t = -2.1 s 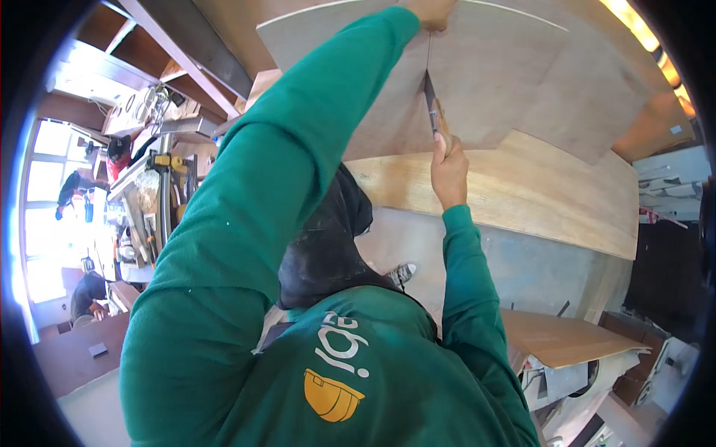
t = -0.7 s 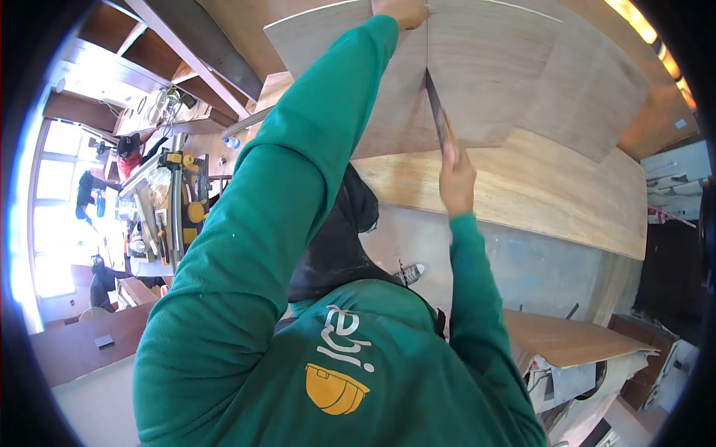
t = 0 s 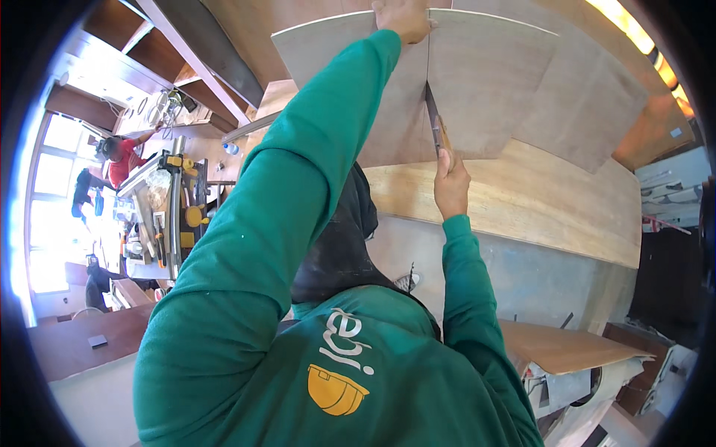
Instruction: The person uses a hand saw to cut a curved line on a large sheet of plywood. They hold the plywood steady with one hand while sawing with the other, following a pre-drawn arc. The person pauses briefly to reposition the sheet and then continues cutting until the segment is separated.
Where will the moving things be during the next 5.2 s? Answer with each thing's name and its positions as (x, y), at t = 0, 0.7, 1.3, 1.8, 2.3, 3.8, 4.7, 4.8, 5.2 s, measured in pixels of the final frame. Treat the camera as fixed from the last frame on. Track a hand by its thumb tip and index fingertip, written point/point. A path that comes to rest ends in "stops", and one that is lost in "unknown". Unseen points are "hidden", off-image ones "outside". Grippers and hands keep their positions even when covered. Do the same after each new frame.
hand saw with wooden handle: (437, 126) (439, 125) (438, 127) (438, 127) (449, 175) (436, 134) (441, 197) (434, 169) (435, 207)
plywood sheet with saw cut: (418, 80) (421, 81) (421, 80) (420, 81) (420, 83) (417, 80) (411, 82) (409, 83) (405, 91)
left hand: (434, 19)/(420, 1) (435, 20)/(424, 4) (435, 16)/(423, 7) (437, 18)/(426, 7) (434, 22)/(423, 5) (427, 18)/(418, 11) (425, 19)/(413, 9) (426, 19)/(413, 10) (419, 21)/(407, 12)
right hand: (443, 152)/(446, 154) (448, 152)/(448, 157) (445, 159)/(447, 163) (445, 157)/(446, 164) (460, 230)/(463, 224) (444, 164)/(447, 165) (449, 275)/(454, 266) (440, 219)/(444, 215) (444, 281)/(448, 271)

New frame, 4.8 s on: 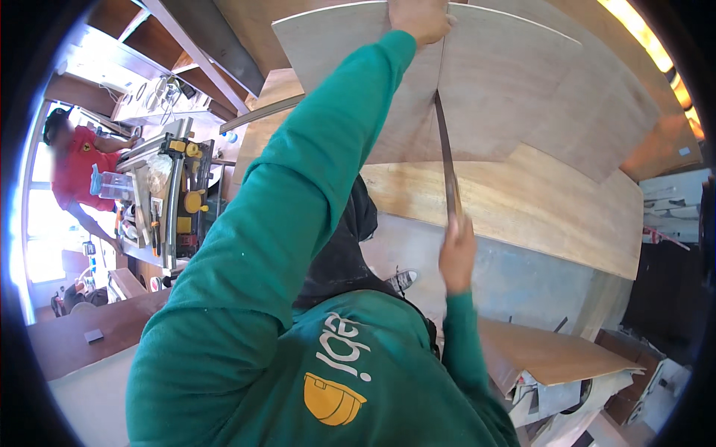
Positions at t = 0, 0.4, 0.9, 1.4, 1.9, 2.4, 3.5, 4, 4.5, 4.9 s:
hand saw with wooden handle: (450, 168) (450, 207) (442, 173) (433, 144) (437, 164) (450, 228) (449, 179) (448, 178) stops
plywood sheet with saw cut: (430, 79) (425, 86) (420, 88) (417, 88) (419, 94) (427, 116) (431, 129) (438, 130) stops
left hand: (452, 17)/(439, 6) (446, 17)/(434, 8) (442, 24)/(430, 14) (436, 20)/(426, 9) (441, 26)/(430, 15) (453, 45)/(442, 32) (478, 78)/(469, 55) (468, 82)/(465, 54) (465, 83)/(462, 51) (460, 83)/(459, 49)
right hand: (454, 219)/(457, 215) (456, 282)/(459, 272) (447, 215)/(449, 215) (439, 177)/(441, 181) (441, 206)/(446, 205) (455, 295)/(459, 282) (452, 208)/(456, 199) (447, 207)/(454, 201) stops

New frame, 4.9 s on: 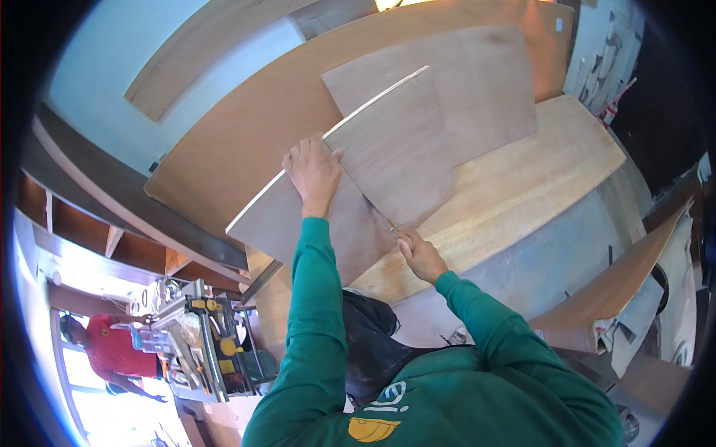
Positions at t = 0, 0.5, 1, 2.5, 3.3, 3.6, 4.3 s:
hand saw with wooden handle: (387, 222) (388, 225) (400, 220) (421, 260) (408, 244) (398, 235) (411, 249)
left hand: (338, 153)/(321, 135) (338, 156)/(321, 136) (359, 134)/(337, 129) (342, 136)/(324, 125) (342, 137)/(323, 125) (340, 138)/(321, 126) (345, 139)/(327, 127)
right hand: (401, 242)/(407, 237) (400, 243)/(407, 237) (411, 232)/(415, 234) (461, 311)/(460, 296) (438, 282)/(440, 270) (422, 264)/(423, 253) (443, 286)/(444, 271)

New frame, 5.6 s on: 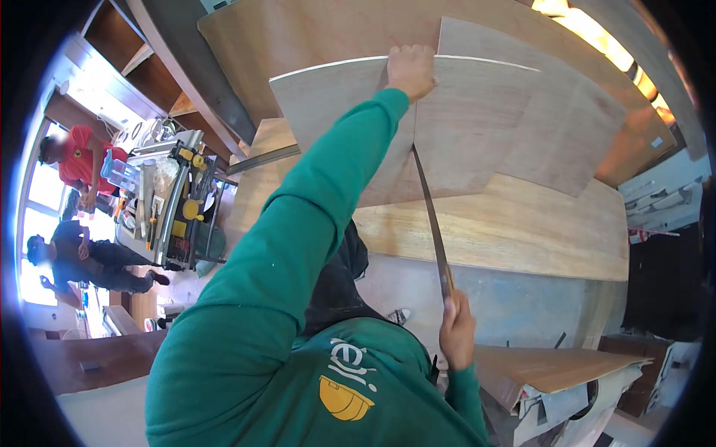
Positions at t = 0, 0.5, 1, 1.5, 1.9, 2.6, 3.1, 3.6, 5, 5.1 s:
hand saw with wooden handle: (436, 231) (427, 201) (425, 176) (426, 188) (437, 238) (436, 224) (438, 233) (431, 216) (437, 233) (428, 201)
right hand: (449, 301)/(453, 288) (438, 239)/(443, 230) (432, 203)/(434, 201) (433, 218)/(436, 211) (452, 308)/(455, 296) (448, 284)/(452, 275) (455, 301)/(457, 290) (444, 273)/(448, 263) (449, 300)/(454, 289) (432, 240)/(440, 233)

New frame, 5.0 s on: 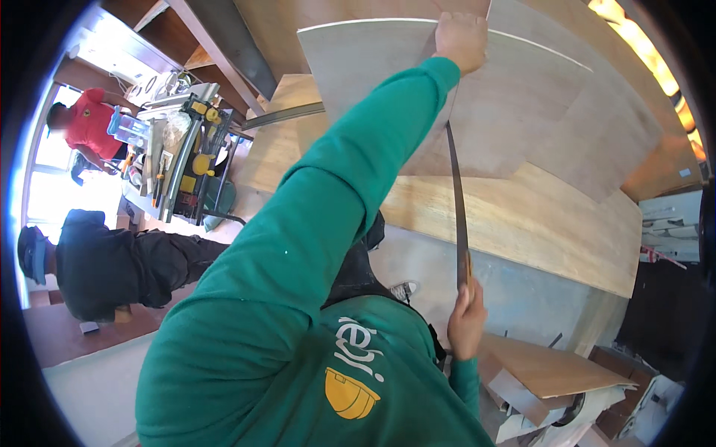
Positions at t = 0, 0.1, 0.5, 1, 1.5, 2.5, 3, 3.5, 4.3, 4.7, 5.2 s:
hand saw with wooden handle: (461, 216) (455, 180) (460, 219) (457, 190) (456, 154) (458, 199) (461, 222) (459, 210) (457, 177) (459, 215) (453, 184)
left hand: (482, 49)/(476, 27) (482, 50)/(472, 27) (482, 49)/(475, 29) (481, 49)/(471, 24) (487, 51)/(476, 27) (477, 44)/(475, 28) (478, 47)/(478, 27) (474, 42)/(475, 27) (476, 43)/(477, 27) (473, 41)/(474, 25) (468, 36)/(469, 17)
right hand: (464, 288)/(470, 277) (455, 222)/(463, 215) (466, 292)/(471, 279) (464, 242)/(467, 236) (461, 180)/(463, 179) (464, 248)/(469, 239) (466, 287)/(471, 274) (468, 279)/(471, 268) (459, 215)/(464, 209) (465, 283)/(471, 270) (457, 225)/(462, 218)

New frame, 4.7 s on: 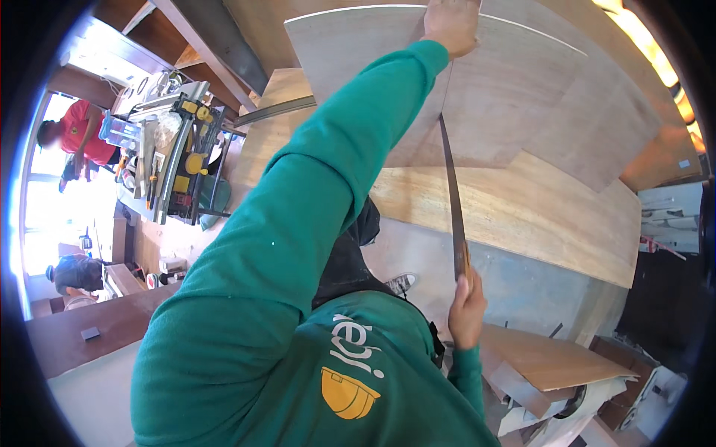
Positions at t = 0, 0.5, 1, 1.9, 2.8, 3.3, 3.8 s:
hand saw with wooden handle: (456, 208) (450, 175) (451, 144) (456, 212) (450, 139) (452, 143) (452, 171)
right hand: (463, 277)/(470, 264) (455, 218)/(460, 210) (456, 171)/(460, 171) (465, 284)/(469, 274) (453, 167)/(456, 168) (455, 171)/(458, 171) (458, 217)/(464, 208)

